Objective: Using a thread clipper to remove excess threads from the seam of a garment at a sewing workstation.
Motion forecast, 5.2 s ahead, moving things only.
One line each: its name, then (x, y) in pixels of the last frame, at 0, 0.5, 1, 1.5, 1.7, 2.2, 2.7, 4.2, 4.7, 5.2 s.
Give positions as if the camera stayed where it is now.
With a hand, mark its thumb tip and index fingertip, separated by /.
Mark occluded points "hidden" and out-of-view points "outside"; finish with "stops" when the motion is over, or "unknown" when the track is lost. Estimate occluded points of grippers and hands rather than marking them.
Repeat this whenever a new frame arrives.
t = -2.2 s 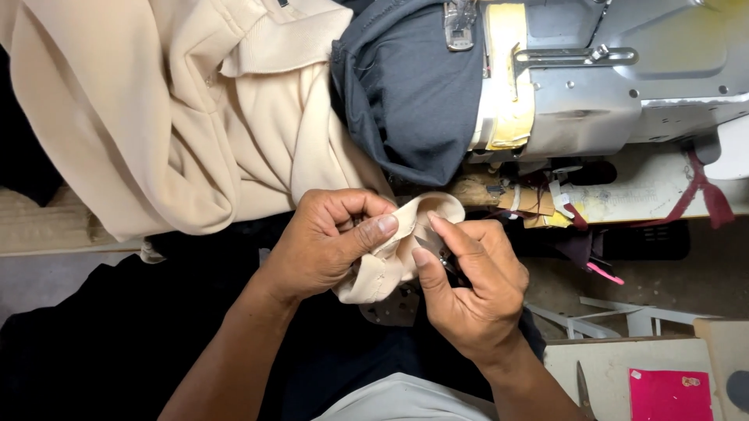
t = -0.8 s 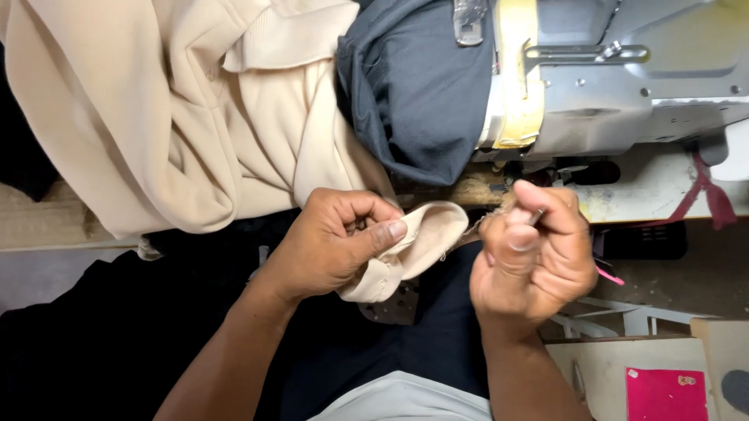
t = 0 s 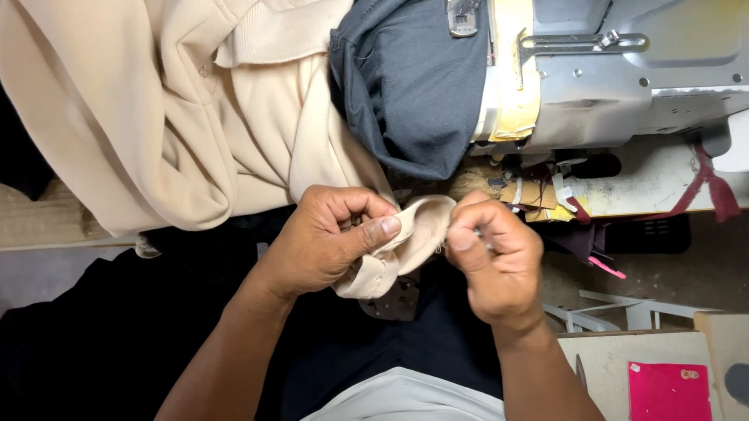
cream collared sweatshirt: (226, 117) (223, 119) (225, 126) (192, 102) (174, 121) (191, 121) (205, 123) (223, 123) (225, 127) (228, 127)
metal thread clipper: (486, 243) (487, 241) (487, 238) (488, 236) (496, 219) (558, 258) (433, 253) (445, 251) (433, 245) (453, 241)
left hand: (395, 229)/(398, 234) (384, 209)/(389, 220) (374, 203)/(386, 213) (366, 216)/(375, 223) (308, 216)/(302, 223) (382, 277)/(395, 267) (374, 178)/(356, 232) (401, 221)/(376, 240) stops
right hand: (457, 228)/(452, 241) (742, 325)/outside unknown

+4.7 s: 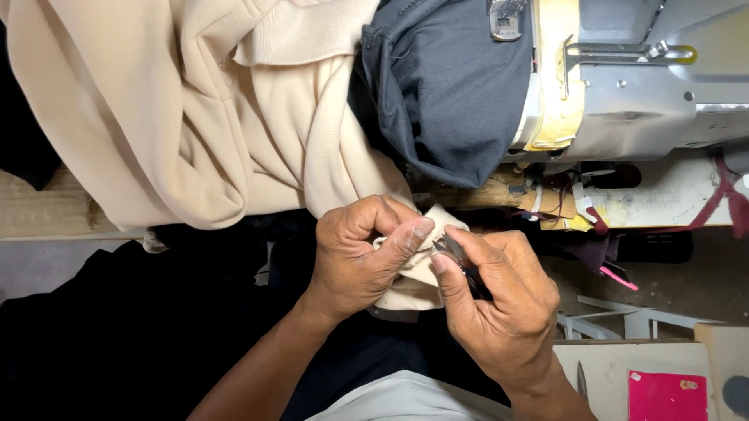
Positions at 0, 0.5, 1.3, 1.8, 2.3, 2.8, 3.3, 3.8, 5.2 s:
metal thread clipper: (459, 257) (479, 253) (459, 259) (457, 256) (465, 265) (472, 274) (531, 268) (588, 266) (464, 256)
left hand: (422, 233)/(399, 251) (425, 233)/(400, 252) (424, 234)/(399, 252) (423, 234)/(400, 252) (424, 232)/(396, 253) (418, 240)/(389, 257) (419, 239)/(388, 257) (419, 246)/(388, 261) (416, 247)/(389, 240)
right hand: (437, 259)/(450, 229) (451, 254)/(463, 223) (437, 259)/(450, 230) (434, 255)/(445, 225) (536, 237)/(541, 218) (430, 266)/(450, 233) (502, 244)/(503, 247) (555, 266)/(546, 265) (443, 253)/(460, 228)

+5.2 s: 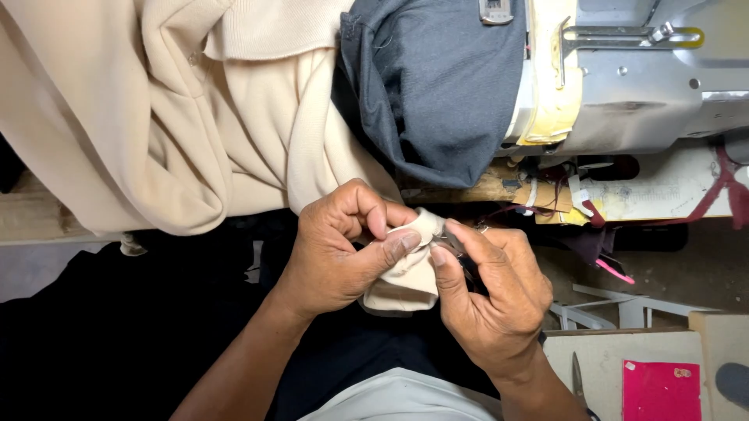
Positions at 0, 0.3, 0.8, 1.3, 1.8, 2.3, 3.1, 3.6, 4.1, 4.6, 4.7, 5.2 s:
metal thread clipper: (458, 253) (456, 250) (454, 249) (450, 242) (449, 251) (489, 251) (457, 262) (451, 253) stops
right hand: (435, 250)/(453, 223) (435, 247)/(452, 221) (426, 244)/(438, 221) (429, 245)/(436, 223) (420, 247)/(436, 221) (458, 223)/(463, 226) (432, 259)/(453, 228) (428, 249)/(445, 224) (427, 245)/(442, 219) stops

